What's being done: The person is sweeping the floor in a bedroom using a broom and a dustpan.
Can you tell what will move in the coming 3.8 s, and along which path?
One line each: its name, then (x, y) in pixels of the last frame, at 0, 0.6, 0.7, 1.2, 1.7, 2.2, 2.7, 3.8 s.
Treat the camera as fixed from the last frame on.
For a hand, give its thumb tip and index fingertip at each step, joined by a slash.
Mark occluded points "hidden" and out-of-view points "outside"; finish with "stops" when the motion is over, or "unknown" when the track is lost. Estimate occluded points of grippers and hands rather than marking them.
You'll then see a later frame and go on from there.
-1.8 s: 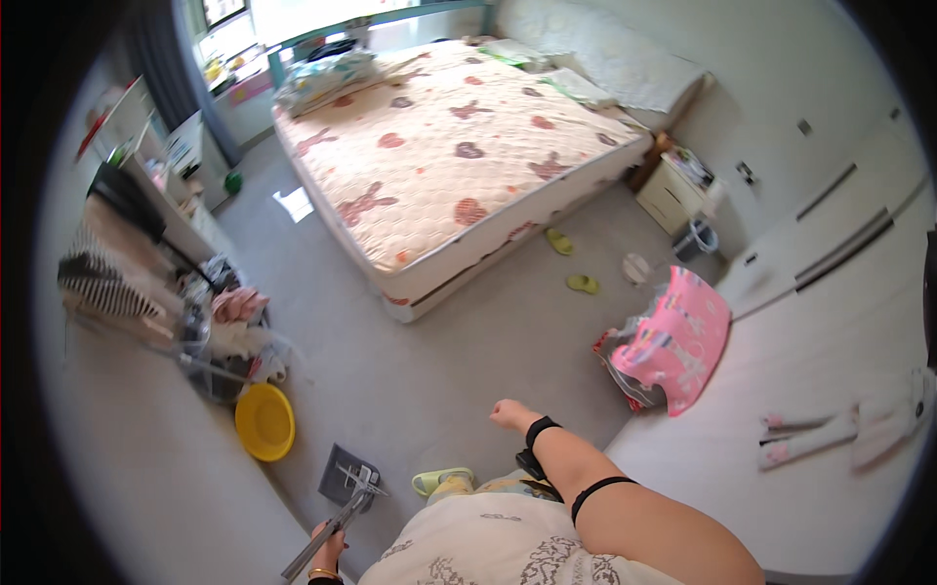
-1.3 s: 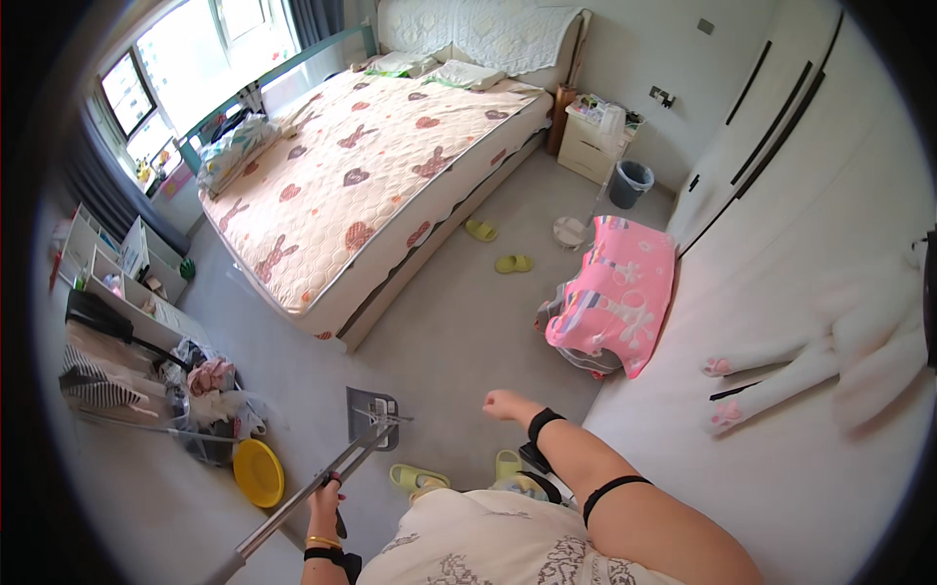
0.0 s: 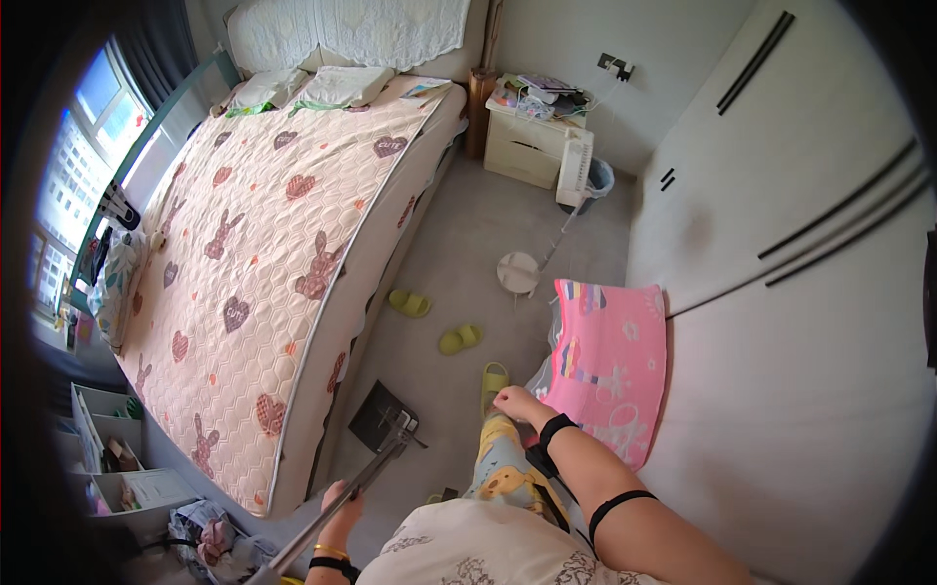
gray long-handled dustpan: (381, 418) (384, 403) (382, 405) (379, 418) (377, 419) (377, 414) (374, 410) (368, 391)
gray broom with metal handle: (347, 494) (384, 451) (384, 451) (386, 452) (387, 459) (382, 493) (380, 496) (375, 442)
left hand: (358, 494)/(351, 496) (367, 521)/(354, 516) (371, 518)/(358, 513) (370, 499)/(359, 497) (365, 505)/(354, 505) (367, 536)/(362, 539) (367, 551)/(357, 544) (369, 515)/(361, 516)
right hand: (491, 402)/(495, 403) (514, 306)/(519, 300) (513, 306)/(517, 299) (519, 305)/(521, 290) (519, 309)/(518, 295) (526, 305)/(526, 291) (515, 313)/(515, 302) (475, 313)/(475, 314)

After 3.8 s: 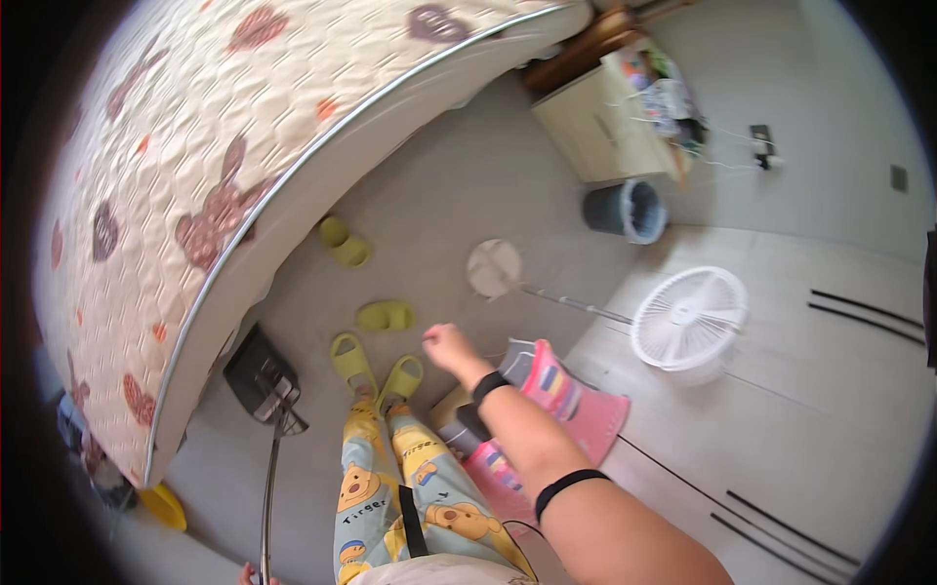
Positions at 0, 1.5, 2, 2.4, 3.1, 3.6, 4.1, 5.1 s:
gray long-handled dustpan: (262, 376) (280, 380) (276, 380) (272, 371) (281, 451) (251, 434) (263, 419) (270, 407)
gray broom with metal handle: (269, 500) (281, 485) (280, 493) (277, 488) (242, 452) (577, 476) (564, 304) (517, 370)
left hand: (269, 580)/(258, 573) (275, 551)/(259, 548) (273, 554)/(258, 552) (263, 557)/(250, 552) (266, 458)/(256, 443) (250, 496)/(242, 484) (257, 512)/(256, 509) (257, 533)/(256, 526)
right hand: (431, 342)/(430, 336) (478, 301)/(486, 282) (475, 310)/(484, 293) (422, 347)/(422, 348) (226, 442)/(237, 456) (548, 482)/(532, 466) (556, 335)/(558, 348) (537, 467)/(532, 469)

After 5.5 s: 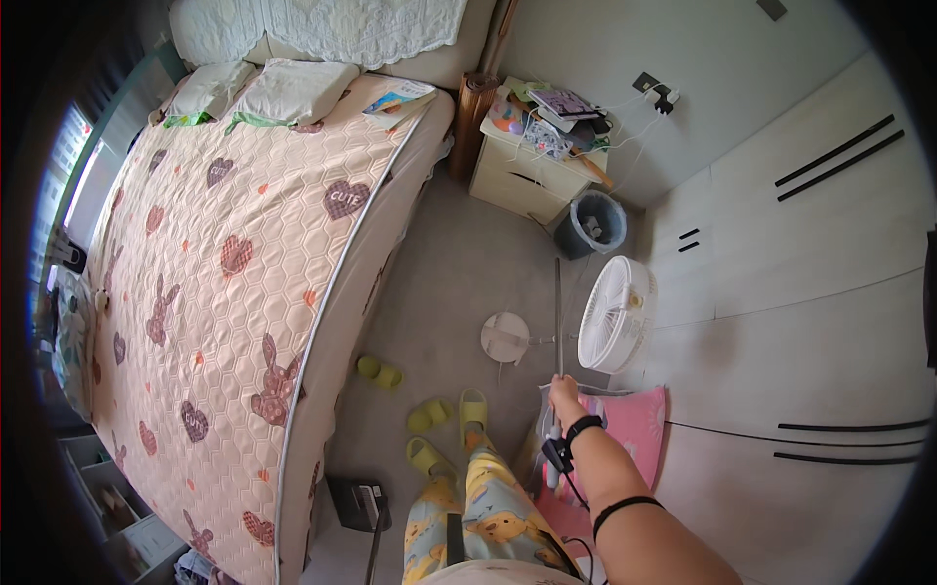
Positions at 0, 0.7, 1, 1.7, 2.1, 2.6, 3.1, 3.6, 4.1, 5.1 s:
gray long-handled dustpan: (359, 503) (359, 502) (355, 505) (348, 512) (353, 512) (358, 519) (357, 520) (355, 521) (353, 521) (363, 526)
gray broom with metal handle: (558, 329) (519, 450) (522, 379) (513, 401) (511, 406) (532, 394) (501, 410) (471, 393) (479, 401) (517, 401)
left hand: outside outside outside outside outside outside outside outside (382, 584)/outside outside
right hand: (557, 372)/(551, 387) (562, 505)/(566, 506) (554, 429)/(558, 434) (573, 466)/(579, 464) (582, 455)/(590, 448) (610, 439)/(616, 434) (578, 442)/(585, 433) (548, 415)/(556, 406) (556, 424)/(563, 414) (543, 443)/(548, 447)

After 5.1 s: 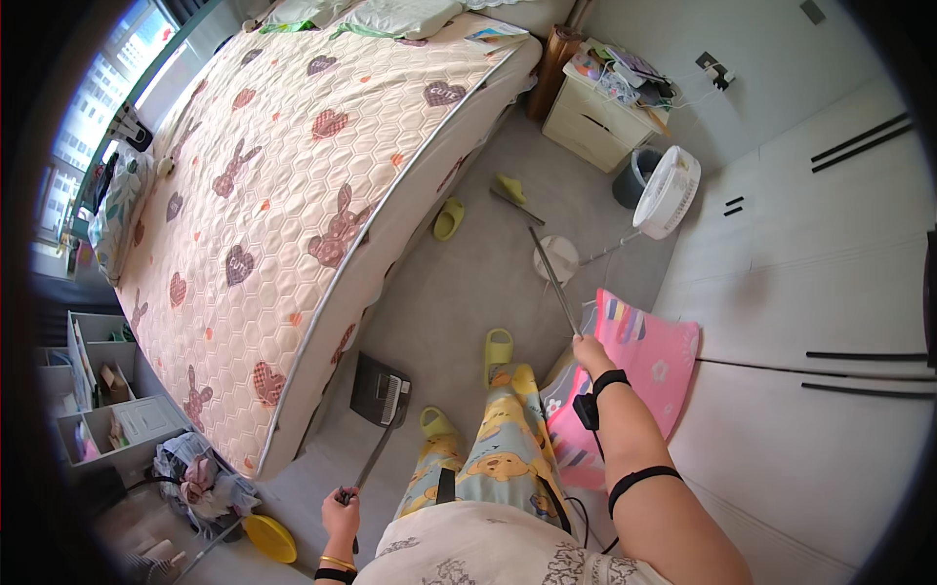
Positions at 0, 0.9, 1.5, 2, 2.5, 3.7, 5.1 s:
gray long-handled dustpan: (379, 392) (381, 419) (381, 417) (384, 420) (373, 430) (359, 541) (369, 543)
gray broom with metal handle: (558, 290) (546, 319) (526, 391) (552, 389) (521, 443) (461, 388) (421, 515)
left hand: (353, 498)/(354, 496) (355, 541)/(353, 533) (352, 539)/(348, 534) (352, 535)/(350, 530) (356, 541)/(354, 534) outside outside
right hand: (577, 334)/(579, 344) (565, 368)/(571, 373) (548, 464)/(551, 464) (571, 453)/(572, 457) (575, 509)/(580, 508) (482, 424)/(489, 422) (470, 554)/(477, 553)

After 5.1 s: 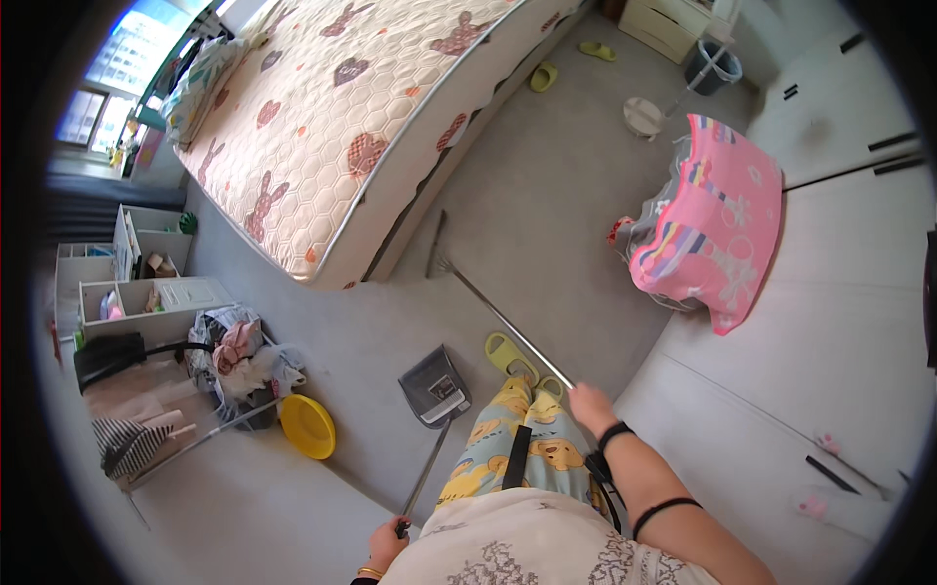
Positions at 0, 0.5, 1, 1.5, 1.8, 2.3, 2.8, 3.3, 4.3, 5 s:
gray long-handled dustpan: (435, 388) (439, 405) (428, 420) (421, 377) (437, 366) (463, 371) (503, 374) (489, 384) (416, 383) (355, 389)
gray broom with metal handle: (515, 332) (517, 385) (582, 374) (574, 332) (555, 356) (571, 418) (569, 425) (604, 408) (504, 448) (467, 448)
left hand: (407, 533)/(407, 521) (410, 534)/(409, 524) (399, 546)/(396, 536) (357, 504)/(354, 491) (332, 485)/(333, 472) (332, 442)/(342, 432) (417, 433)/(423, 429) (400, 445)/(406, 439) (371, 463)/(375, 460) (348, 480)/(351, 475)
right hand: (573, 391)/(579, 397) (582, 439)/(590, 440) (627, 424)/(631, 428) (594, 403)/(593, 411) (542, 423)/(538, 430) (558, 513)/(563, 513) (550, 499)/(564, 483) (585, 476)/(597, 459) (530, 525)/(538, 503) (532, 514)/(529, 489)

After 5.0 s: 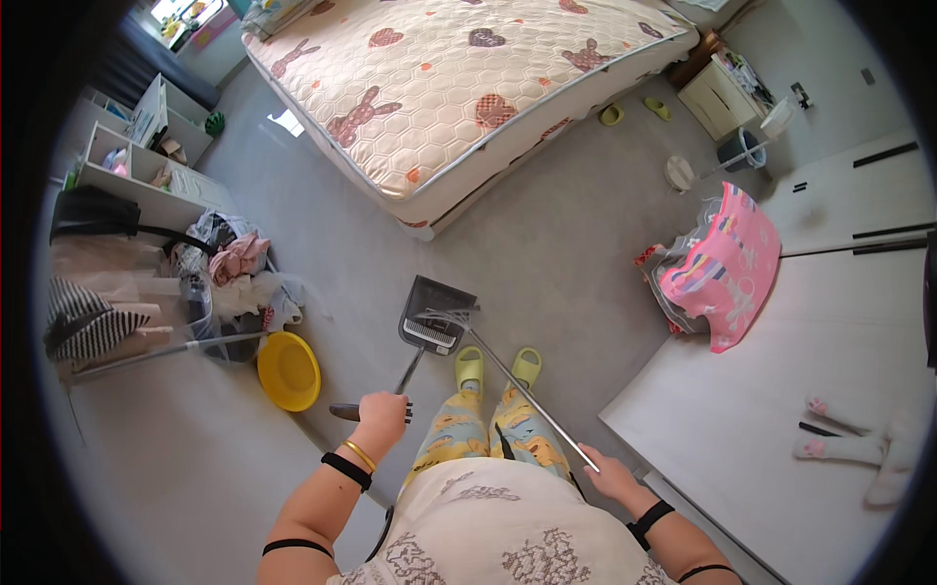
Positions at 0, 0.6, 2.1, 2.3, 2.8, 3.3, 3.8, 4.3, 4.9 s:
gray long-handled dustpan: (436, 316) (419, 365) (386, 433) (383, 442) (399, 510) (423, 540) (460, 553) stops
gray broom with metal handle: (530, 399) (524, 343) (488, 405) (479, 402) (431, 410) (382, 434) (424, 487) (466, 452) (473, 496)
left hand: (396, 418)/(400, 414) (414, 473)/(415, 465) (415, 462)/(415, 460) (427, 490)/(427, 486) (474, 577)/(468, 570) outside outside outside outside
right hand: (588, 467)/(585, 443) (587, 389)/(579, 368) (565, 429)/(554, 410) (565, 432)/(552, 412) (502, 425)/(488, 411) (437, 434)/(421, 426) (484, 481)/(462, 473) (523, 421)/(505, 420) (528, 482)/(532, 473)

